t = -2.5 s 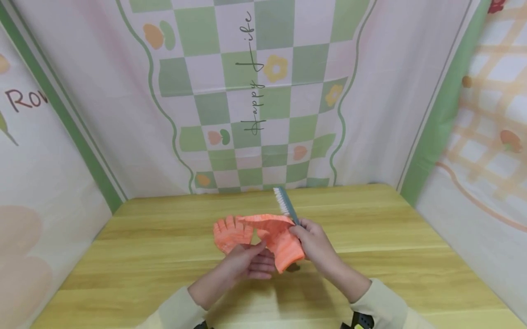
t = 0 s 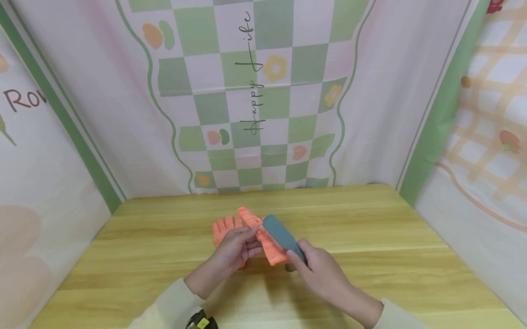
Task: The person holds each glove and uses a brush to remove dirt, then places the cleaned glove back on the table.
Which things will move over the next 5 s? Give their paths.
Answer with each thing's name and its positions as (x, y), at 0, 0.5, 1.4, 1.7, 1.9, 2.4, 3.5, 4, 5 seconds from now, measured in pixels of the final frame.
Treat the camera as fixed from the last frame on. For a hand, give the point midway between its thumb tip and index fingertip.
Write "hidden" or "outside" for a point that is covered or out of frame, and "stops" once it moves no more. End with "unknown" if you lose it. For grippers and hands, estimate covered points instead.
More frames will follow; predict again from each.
blue-grey scrubbing brush: (291, 245) (292, 248) (306, 249) (311, 239) (298, 241) (292, 248) (304, 240) (287, 247) (312, 241)
right hand: (300, 256) (303, 260) (321, 260) (324, 251) (313, 255) (306, 260) (319, 253) (302, 260) (328, 254)

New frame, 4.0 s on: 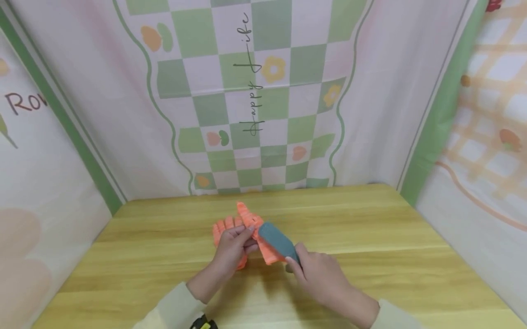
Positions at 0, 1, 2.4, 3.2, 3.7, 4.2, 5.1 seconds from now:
blue-grey scrubbing brush: (287, 249) (312, 242) (304, 241) (287, 244) (297, 249) (304, 237) (287, 245)
right hand: (302, 262) (328, 255) (320, 253) (303, 257) (313, 261) (320, 250) (303, 258)

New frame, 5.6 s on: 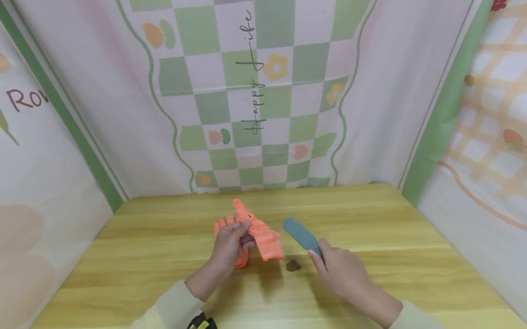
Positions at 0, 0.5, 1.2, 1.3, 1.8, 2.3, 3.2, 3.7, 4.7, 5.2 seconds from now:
orange knit glove: (259, 232) (261, 235) (260, 234) (260, 233) (263, 235) (261, 236) (256, 227) (268, 223) (296, 222) (301, 227)
blue-grey scrubbing brush: (310, 243) (287, 242) (292, 248) (296, 248) (305, 235) (287, 245) (315, 253) (328, 256) (344, 262) (344, 262)
left hand: (265, 225) (264, 232) (266, 231) (265, 231) (266, 229) (268, 229) (258, 223) (272, 217) (302, 214) (306, 220)
right hand: (324, 255) (303, 256) (309, 261) (313, 260) (319, 248) (301, 258) (330, 266) (342, 268) (361, 279) (361, 278)

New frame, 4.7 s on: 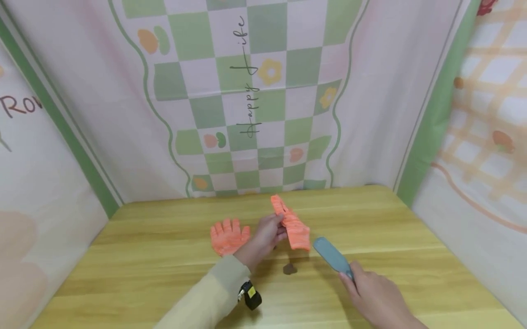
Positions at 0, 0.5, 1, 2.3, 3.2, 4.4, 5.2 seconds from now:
left hand: (298, 216) (302, 222) (297, 226) (286, 228) (276, 231) (261, 231) (245, 235)
right hand: (357, 280) (356, 280) (354, 280) (355, 265) (352, 260) (361, 266) (359, 264)

